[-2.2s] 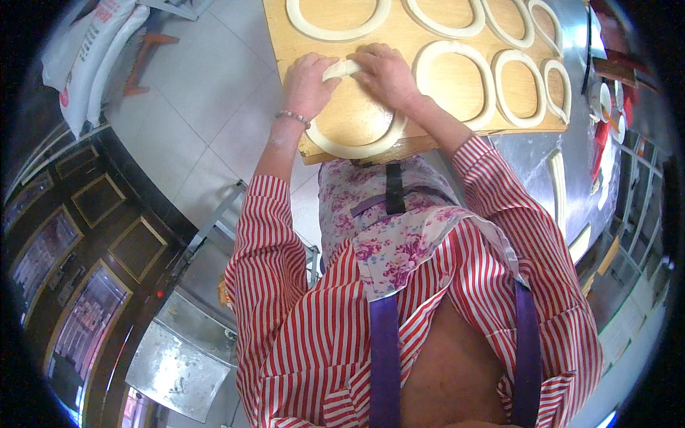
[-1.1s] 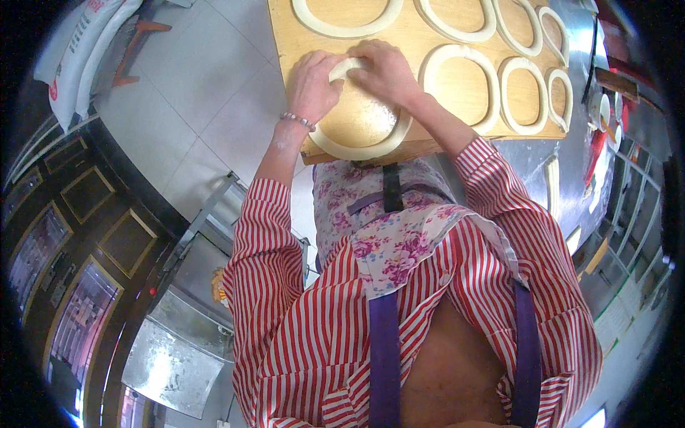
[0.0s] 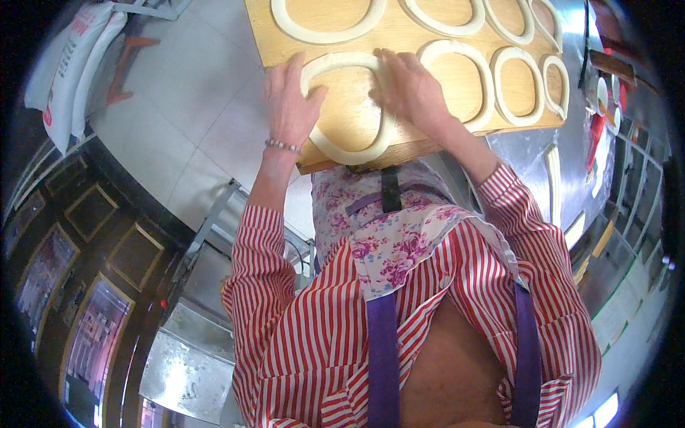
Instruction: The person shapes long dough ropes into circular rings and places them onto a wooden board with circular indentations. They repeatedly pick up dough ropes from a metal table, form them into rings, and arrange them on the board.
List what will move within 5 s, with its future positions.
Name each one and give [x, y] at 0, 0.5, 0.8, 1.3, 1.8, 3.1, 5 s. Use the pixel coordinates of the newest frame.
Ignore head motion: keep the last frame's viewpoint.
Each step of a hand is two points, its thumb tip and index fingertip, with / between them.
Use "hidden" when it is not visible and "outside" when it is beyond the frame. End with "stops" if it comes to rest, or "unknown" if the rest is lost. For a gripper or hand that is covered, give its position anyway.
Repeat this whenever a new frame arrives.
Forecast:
pale dough ring: [346, 108] [324, 105] [342, 103] [328, 102] [334, 102] [389, 103] [541, 349]
rectangular wooden board: [407, 43] [407, 43] [407, 43] [407, 43] [407, 43] [422, 40] [561, 266]
left hand: [319, 87]/[305, 59] [321, 158]/[325, 135] [338, 128]/[338, 106] [312, 67]/[307, 46] [296, 105]/[284, 68] [317, 95]/[316, 96] [554, 329]/[554, 319]
right hand: [379, 88]/[381, 53] [370, 143]/[357, 116] [376, 101]/[373, 77] [350, 60]/[347, 41] [375, 77]/[365, 44] [516, 145]/[509, 143] [540, 349]/[545, 345]

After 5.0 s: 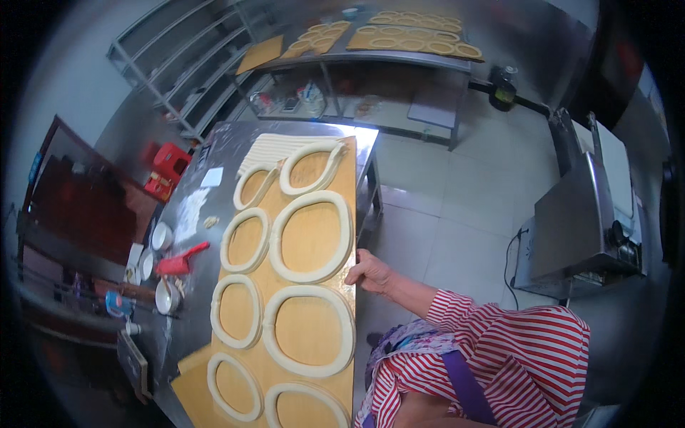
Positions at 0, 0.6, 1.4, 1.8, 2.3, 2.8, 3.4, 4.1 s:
pale dough ring: [306, 415] [389, 92] [375, 22] [348, 12] [311, 2] [256, 20] [263, 28] [262, 28]
rectangular wooden board: [268, 284] [408, 60] [384, 10] [351, 3] outside [262, 14] stops
left hand: [283, 340]/[284, 326] [387, 92]/[388, 98] [360, 23]/[363, 26] [334, 19]/[337, 21] [303, 16]/[303, 20] [248, 31]/[250, 33] [255, 35]/[253, 36] [250, 35]/[252, 38]
right hand: [348, 280]/[333, 263] [456, 70]/[452, 63] [422, 16]/[421, 15] [382, 4]/[379, 3] outside/[325, 0] [278, 11]/[276, 12] [278, 22]/[279, 23] [277, 22]/[277, 24]

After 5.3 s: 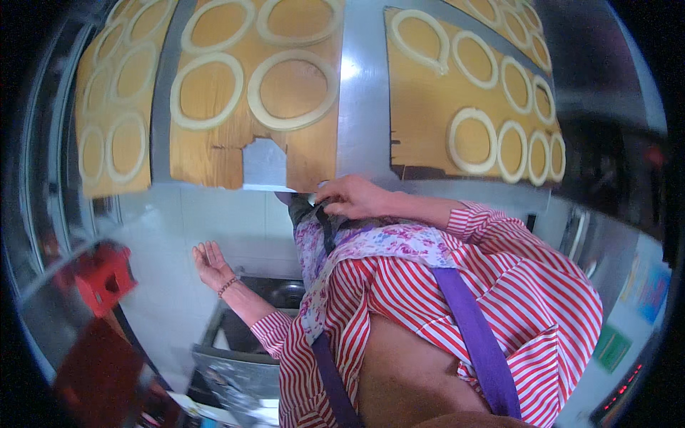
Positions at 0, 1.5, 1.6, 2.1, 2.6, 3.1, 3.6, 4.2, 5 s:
long dough rope: hidden [504, 182] [504, 197] [500, 225] [520, 201] [529, 199] [527, 231] [568, 239] [568, 239]
long dough rope: hidden [477, 205] [477, 205] [477, 205] [477, 205] [477, 205] [477, 205] [474, 215] [498, 219]
left hand: [196, 248]/[196, 243] [482, 170]/[503, 188] [479, 186]/[500, 202] [467, 198]/[488, 210] [487, 173]/[506, 182] [485, 166]/[498, 172] [484, 154]/[494, 156] [498, 179]/[508, 189] [567, 185]/[555, 180]
right hand: [333, 214]/[327, 205] [474, 217]/[491, 226] [474, 230]/[494, 237] [457, 241]/[479, 244] [462, 267]/[481, 267] [451, 260]/[463, 268] [442, 262]/[448, 271] [449, 279]/[466, 282] [507, 277]/[496, 268]

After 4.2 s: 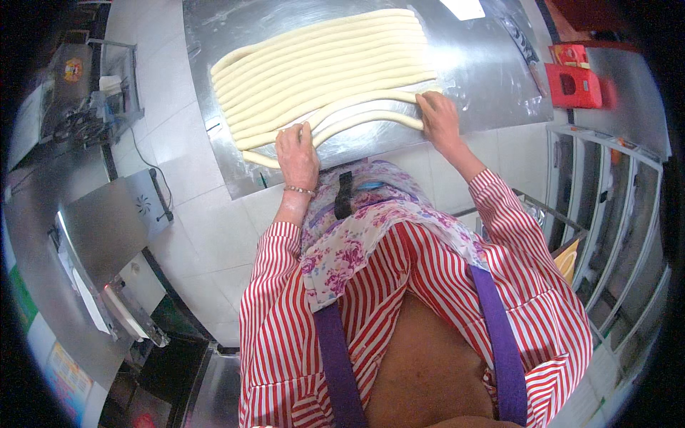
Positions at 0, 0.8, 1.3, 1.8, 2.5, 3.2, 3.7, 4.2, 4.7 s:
long dough rope: [342, 104] [340, 103] [452, 148] [512, 261] [506, 270] [513, 270] [514, 277] [521, 279] [523, 281]
left hand: [309, 140]/[307, 124] [252, 100]/[261, 114] [404, 107]/[408, 107] [533, 231]/[531, 235] [505, 254]/[514, 253] [502, 264]/[502, 271] [503, 266]/[502, 276] [511, 247]/[508, 254] [500, 248]/[495, 258]
right hand: [423, 114]/[418, 96] [406, 105]/[402, 120] [495, 191]/[480, 195] [500, 296]/[494, 293] [490, 262]/[485, 271] [487, 261]/[482, 267] [491, 262]/[485, 270] [501, 248]/[495, 253] [488, 261]/[482, 269]

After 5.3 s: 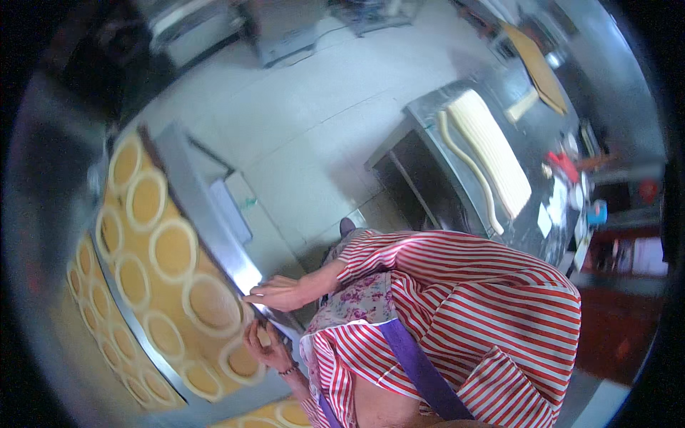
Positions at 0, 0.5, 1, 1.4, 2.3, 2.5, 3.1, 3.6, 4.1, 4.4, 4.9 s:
left hand: [271, 325]/[257, 321] [313, 150]/[309, 137] [290, 75]/[294, 65] [379, 75]/[388, 63] [413, 164]/[415, 151] [413, 196]/[407, 183] [459, 250]/[457, 235] [427, 299]/[424, 290] [284, 342]/[268, 343] [287, 335]/[275, 335] [290, 338]/[278, 337]
right hand: [270, 305]/[253, 298] [359, 143]/[353, 132] [372, 81]/[373, 82] [455, 129]/[452, 129] [564, 210]/[573, 206] [566, 198]/[575, 191] [566, 192]/[568, 187] [571, 175]/[569, 165] [344, 344]/[323, 339] [301, 340]/[280, 338] [303, 333]/[284, 330]

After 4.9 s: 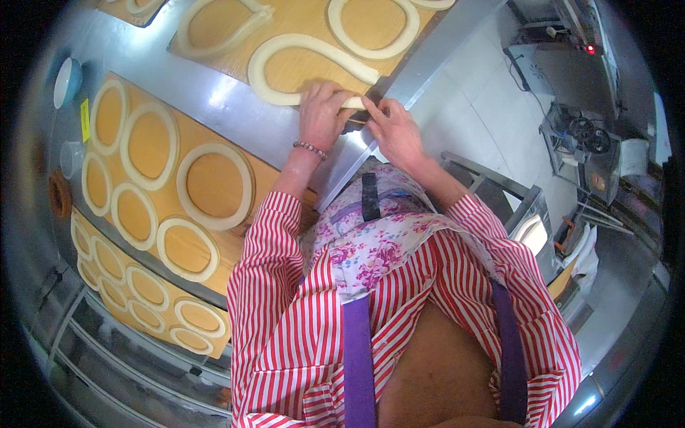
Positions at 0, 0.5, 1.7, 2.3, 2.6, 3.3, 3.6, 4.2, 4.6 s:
long dough rope: [260, 56] [267, 55] [262, 56] [266, 53] [256, 50] [252, 58] [265, 50] [249, 41] [247, 45]
left hand: [351, 111]/[352, 95] [352, 113]/[354, 98] [352, 113]/[357, 97] [358, 117]/[365, 102] [347, 111]/[353, 95] [299, 81]/[285, 62] [272, 60]/[260, 47] [300, 83]/[294, 65] [322, 102]/[327, 82]
right hand: [369, 126]/[365, 100] [375, 93]/[381, 75] [365, 114]/[370, 86] [371, 114]/[375, 100] [362, 107]/[364, 98] [361, 109]/[367, 103] [348, 103]/[357, 96] [341, 103]/[353, 88] [341, 99]/[350, 87]

